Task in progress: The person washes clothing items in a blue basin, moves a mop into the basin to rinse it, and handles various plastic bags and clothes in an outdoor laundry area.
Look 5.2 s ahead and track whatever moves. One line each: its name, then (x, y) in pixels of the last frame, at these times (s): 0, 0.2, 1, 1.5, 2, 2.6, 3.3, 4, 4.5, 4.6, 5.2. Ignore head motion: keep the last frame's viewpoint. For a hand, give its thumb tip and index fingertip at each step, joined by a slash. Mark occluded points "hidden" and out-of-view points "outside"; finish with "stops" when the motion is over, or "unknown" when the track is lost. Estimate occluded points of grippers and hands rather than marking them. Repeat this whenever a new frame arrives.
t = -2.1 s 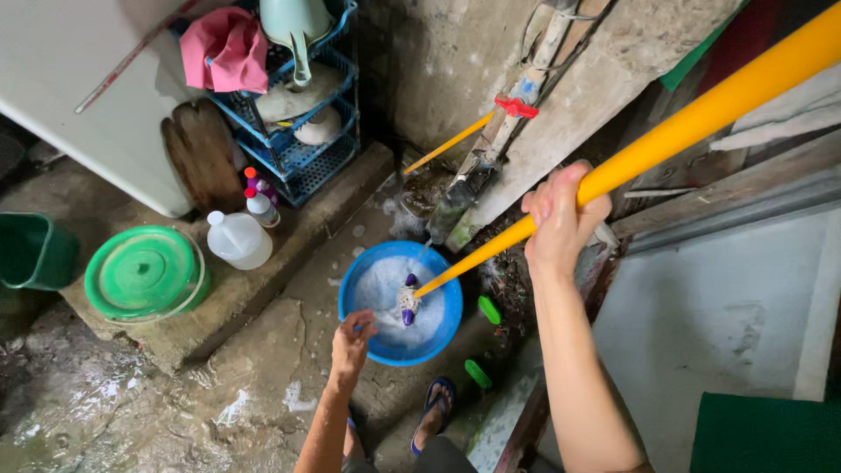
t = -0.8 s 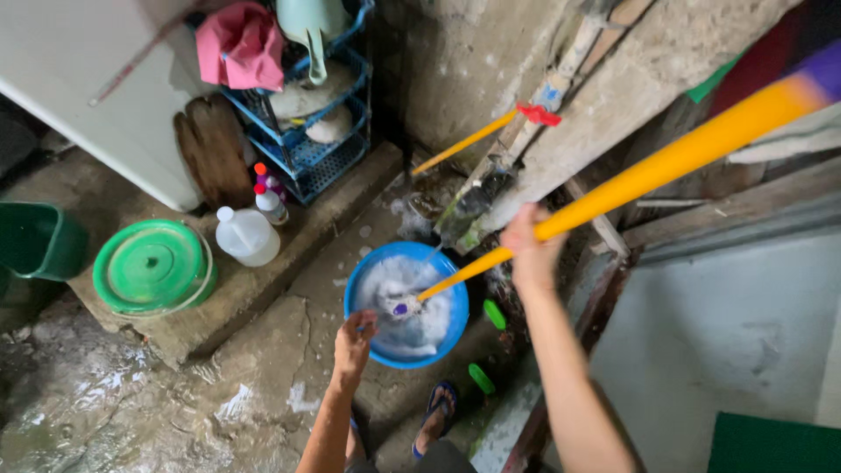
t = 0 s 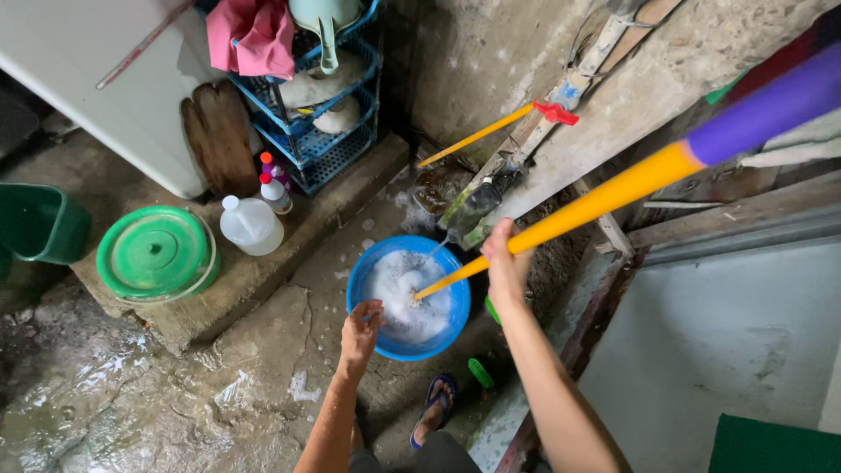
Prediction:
mop with yellow pole and purple grip: (491, 259) (528, 254) (561, 250) (508, 264) (525, 249) (530, 248) stops
dark faucet handle: (482, 198) (482, 198) (482, 198) (482, 198) (486, 198) (487, 193) (485, 196) (472, 205) (471, 208) (468, 206) (456, 209)
left hand: (377, 316)/(377, 305) (380, 314)/(380, 301) (381, 315)/(382, 304) (388, 305)/(389, 294) (452, 232)/(450, 200) (461, 221)/(457, 192) (468, 210)/(445, 188) (472, 216)/(438, 200) (475, 215)/(437, 201) (474, 209)/(438, 202) (449, 233)/(449, 208)
right hand: (505, 216)/(497, 238) (604, 200)/(580, 221) (649, 205)/(644, 205) (515, 228)/(518, 250) (507, 225)/(511, 247) (508, 226)/(512, 250) (517, 224)/(520, 249) (514, 224)/(518, 247) (511, 226)/(515, 249) (509, 226)/(514, 249) (510, 232)/(514, 257)

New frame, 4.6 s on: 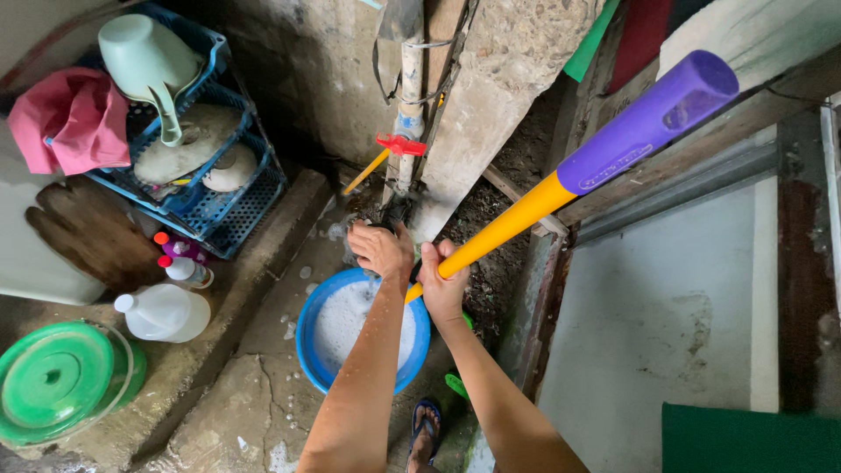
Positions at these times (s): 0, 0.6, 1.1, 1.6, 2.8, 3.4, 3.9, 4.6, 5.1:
mop with yellow pole and purple grip: (449, 267) (449, 273) (435, 281) (629, 210) (747, 188) hidden outside outside outside
left hand: (401, 224)/(361, 222) (381, 251)/(376, 225) (437, 323)/(417, 284) (756, 214)/(672, 257) (680, 221)/(659, 169) unknown
right hand: (425, 245)/(434, 268) (426, 252)/(434, 277) (405, 266)/(421, 285) (506, 318)/(518, 268) (712, 210)/(677, 206) unknown

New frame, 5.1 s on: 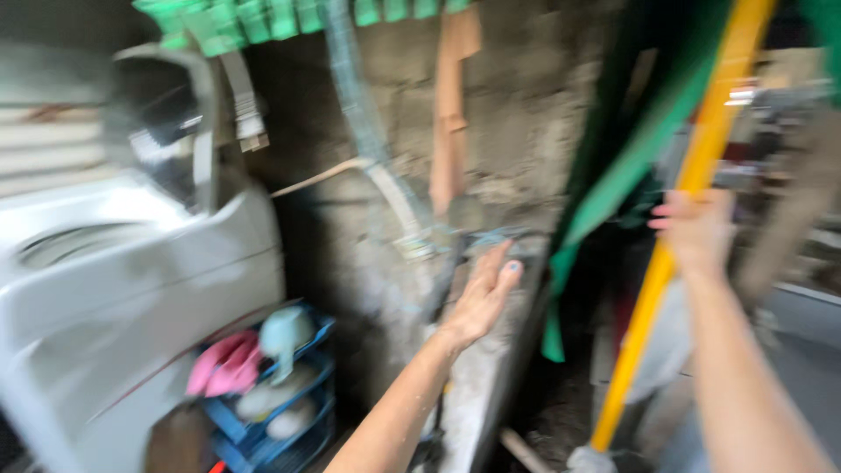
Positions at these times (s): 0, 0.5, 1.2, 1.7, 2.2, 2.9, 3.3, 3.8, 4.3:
mop with yellow pole and purple grip: (677, 230) (655, 397) hidden hidden hidden hidden hidden hidden hidden
left hand: (515, 268)/(506, 243) (367, 317)/(365, 284) outside unknown
right hand: (674, 198)/(691, 202) (595, 277)/(623, 261) outside unknown

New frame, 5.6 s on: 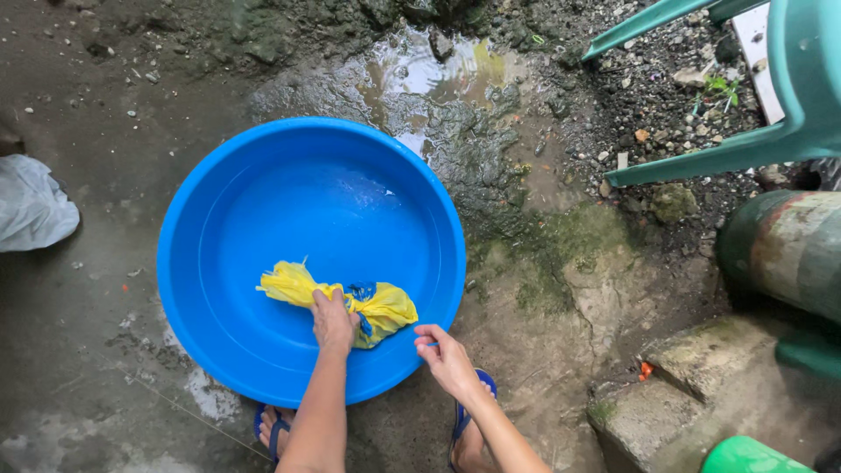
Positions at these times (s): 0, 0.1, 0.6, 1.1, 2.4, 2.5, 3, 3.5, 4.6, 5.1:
yellow plastic bag with blue print: (355, 305) (365, 307) (374, 343) (369, 469) outside outside outside outside outside outside
left hand: (355, 317)/(340, 296) (358, 320)/(350, 299) (374, 387)/(369, 366) outside outside outside outside outside/(345, 453) unknown
right hand: (423, 346)/(419, 330) (423, 350)/(420, 333) (396, 399)/(398, 350) outside/(413, 468) unknown

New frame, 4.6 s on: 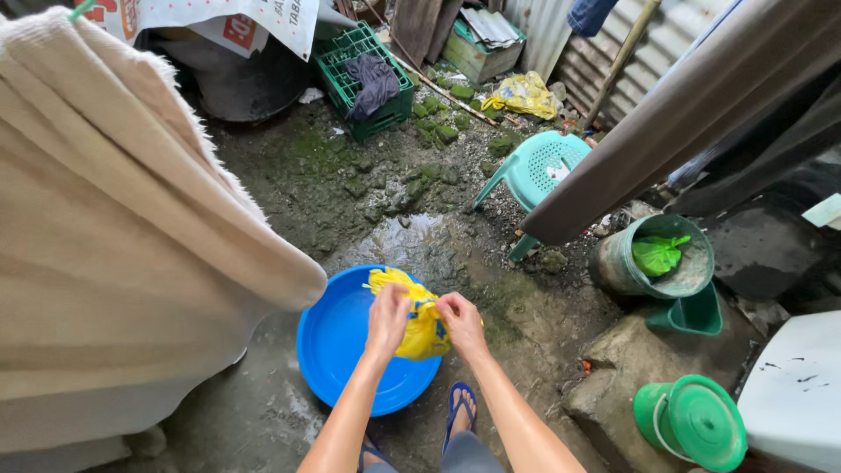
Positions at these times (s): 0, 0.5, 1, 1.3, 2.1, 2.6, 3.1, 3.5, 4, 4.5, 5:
yellow plastic bag with blue print: (418, 322) (419, 309) (411, 342) (404, 329) (413, 331) (413, 325) (409, 336) (410, 328) (412, 322) (397, 292) (404, 305)
left hand: (408, 297)/(404, 291) (404, 301)/(409, 291) (412, 302)/(405, 312) (410, 308)/(402, 306) (404, 298)/(397, 306) (400, 308)/(394, 303) (404, 311)/(402, 304) (396, 297)/(395, 295) (406, 301)/(398, 302) (390, 294)/(381, 296) (378, 296)/(379, 287)
right hand: (438, 308)/(438, 312) (427, 303)/(428, 306) (424, 324)/(431, 305) (415, 327)/(425, 320) (413, 319)/(421, 306) (425, 323)/(432, 312) (417, 322)/(421, 315) (424, 328)/(431, 323) (419, 313)/(421, 304) (399, 330)/(410, 299) (437, 301)/(440, 298)

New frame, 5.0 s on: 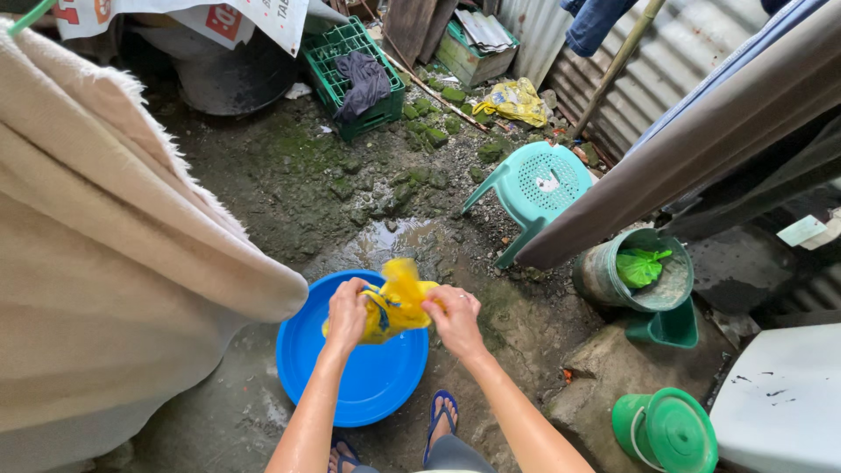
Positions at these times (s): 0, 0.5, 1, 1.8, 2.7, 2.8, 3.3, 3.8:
yellow plastic bag with blue print: (392, 306) (401, 281) (432, 273) (383, 286) (390, 315) (387, 314) (375, 311) (372, 321)
left hand: (365, 296)/(366, 287) (404, 315)/(388, 277) (423, 278)/(428, 274) (410, 328)/(404, 302) (365, 291)/(355, 289) (352, 293)/(345, 292) (345, 285)/(340, 276) (368, 319)/(354, 287)
right hand: (425, 304)/(429, 301) (408, 262)/(408, 267) (493, 263)/(478, 263) (433, 291)/(430, 288) (437, 312)/(439, 308) (431, 310)/(434, 308) (423, 289)/(425, 292) (401, 302)/(399, 301)

